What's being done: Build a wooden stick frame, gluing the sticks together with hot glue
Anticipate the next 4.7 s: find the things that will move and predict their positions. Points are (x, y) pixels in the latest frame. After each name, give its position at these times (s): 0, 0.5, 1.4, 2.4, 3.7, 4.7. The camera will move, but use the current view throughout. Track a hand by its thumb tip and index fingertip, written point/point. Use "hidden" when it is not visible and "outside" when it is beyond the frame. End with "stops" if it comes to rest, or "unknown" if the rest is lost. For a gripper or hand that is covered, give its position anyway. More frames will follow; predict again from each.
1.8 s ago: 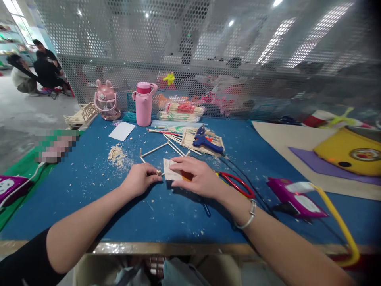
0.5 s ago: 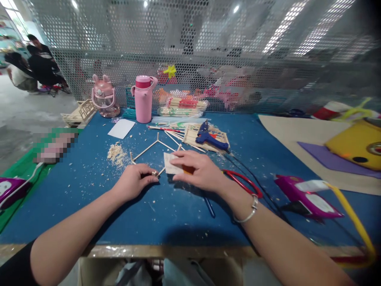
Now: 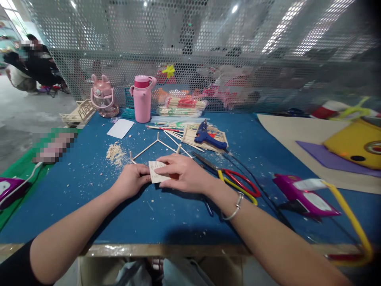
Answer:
white and orange sandpaper strip: (161, 172) (154, 171) (175, 160) (164, 169) (164, 164) (161, 163)
left hand: (154, 176)/(158, 179) (155, 176)/(157, 179) (158, 177)/(158, 168) (156, 178)/(157, 181) stops
right hand: (157, 185)/(152, 173) (156, 184)/(151, 173) (171, 171)/(168, 158) (162, 183)/(156, 171) (160, 178)/(155, 168) (157, 175)/(154, 166)

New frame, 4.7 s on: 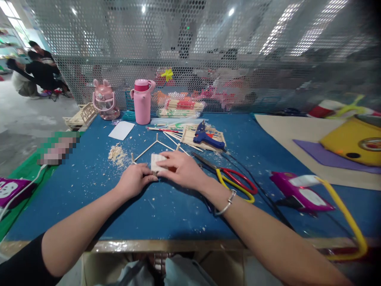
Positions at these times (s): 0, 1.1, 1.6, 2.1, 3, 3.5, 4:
rectangular wooden stick frame: (155, 152) (161, 154) (155, 155) (149, 154) (149, 156) (162, 141) (151, 151)
white and orange sandpaper strip: (161, 164) (191, 177) (206, 162) (178, 170) (173, 150) (210, 138) (217, 136)
left hand: (157, 177)/(157, 180) (157, 158)/(157, 157) (162, 172)/(160, 177) (164, 172)/(162, 174) (166, 172)/(165, 174) (153, 155)/(154, 159) (131, 138)/(133, 141)
right hand: (158, 175)/(155, 167) (182, 174)/(173, 170) (183, 155)/(182, 154) (170, 176)/(169, 170) (165, 155)/(166, 146) (188, 145)/(188, 138) (199, 139)/(200, 133)

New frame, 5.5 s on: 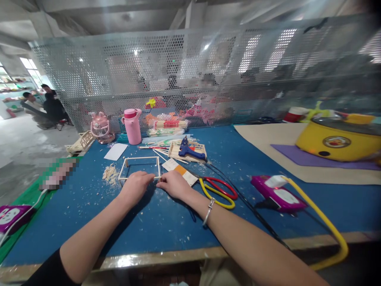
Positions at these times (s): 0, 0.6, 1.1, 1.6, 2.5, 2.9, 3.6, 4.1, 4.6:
white and orange sandpaper strip: (179, 171) (179, 171) (179, 171) (179, 171) (179, 171) (179, 171) (170, 168) (186, 165) (180, 164)
left hand: (149, 180)/(154, 180) (148, 177)/(150, 170) (132, 174)/(139, 176) (133, 178)/(134, 170) (135, 175)/(129, 165) (138, 179)/(134, 170) (140, 185)/(143, 181) (118, 167)/(123, 166) (156, 164)/(151, 152)
right hand: (157, 185)/(159, 187) (169, 183)/(165, 180) (164, 174)/(157, 169) (170, 178)/(160, 170) (161, 183)/(157, 185) (161, 183)/(155, 184) (173, 184)/(160, 181) (197, 142)/(200, 141) (165, 159)/(166, 153)

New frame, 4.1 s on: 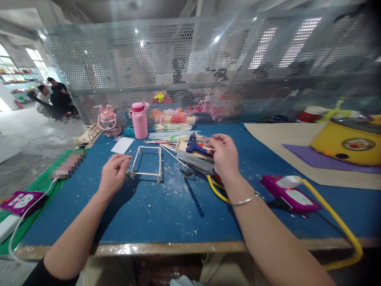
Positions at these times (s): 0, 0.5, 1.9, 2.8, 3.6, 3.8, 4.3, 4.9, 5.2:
rectangular wooden stick frame: (146, 162) (150, 164) (153, 167) (148, 159) (149, 162) (149, 162) (151, 145) (155, 165) (152, 165)
white and orange sandpaper strip: (196, 161) (194, 160) (197, 164) (197, 164) (190, 160) (186, 160) (178, 163) (204, 144) (222, 138)
left hand: (127, 161)/(132, 160) (164, 159)/(158, 147) (166, 148)/(157, 142) unknown
right hand: (208, 138)/(211, 138) (175, 155)/(176, 149) (175, 144)/(178, 137) (137, 178)/(146, 159) (190, 151)/(190, 152) (183, 165)/(185, 158) (176, 148)/(174, 155) (204, 134)/(205, 138) (224, 124)/(214, 132)

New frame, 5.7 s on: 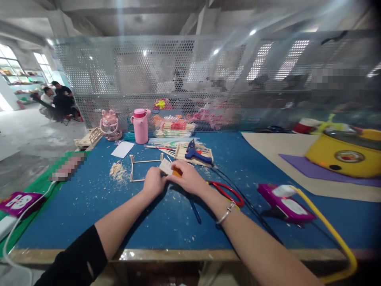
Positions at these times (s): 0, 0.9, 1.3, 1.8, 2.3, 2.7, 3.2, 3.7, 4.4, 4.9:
white and orange sandpaper strip: (171, 168) (164, 171) (161, 179) (160, 178) (164, 173) (161, 175) (160, 176) (167, 171) (161, 179) (179, 168)
left hand: (168, 175)/(169, 174) (160, 187)/(160, 187) (158, 189)/(160, 191) (158, 189)/(159, 192) (160, 189)/(161, 191) (159, 189)/(160, 191) (159, 189)/(160, 191) (161, 189)/(161, 190) (159, 190)/(160, 191) (157, 187)/(155, 180)
right hand: (167, 174)/(171, 171) (169, 181)/(161, 176) (162, 188)/(160, 189) (162, 188)/(161, 191) (165, 185)/(161, 186) (164, 186)/(160, 186) (163, 186)/(158, 186) (169, 178)/(164, 174) (165, 189)/(159, 186) (183, 176)/(177, 172)

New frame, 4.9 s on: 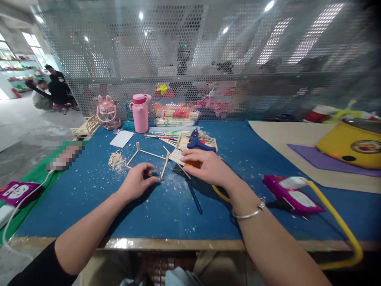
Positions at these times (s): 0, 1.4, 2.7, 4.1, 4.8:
rectangular wooden stick frame: (147, 162) (150, 162) (148, 166) (155, 162) (156, 162)
white and orange sandpaper strip: (182, 159) (178, 156) (163, 164) (156, 175) (154, 175)
left hand: (158, 177)/(156, 170) (156, 169)/(157, 167) (152, 187)/(150, 186) (154, 183)/(157, 182) (154, 183)/(157, 183)
right hand: (186, 166)/(180, 162) (177, 162)/(174, 156) (165, 172)/(162, 165) (160, 182)/(153, 178) (161, 182)/(154, 179)

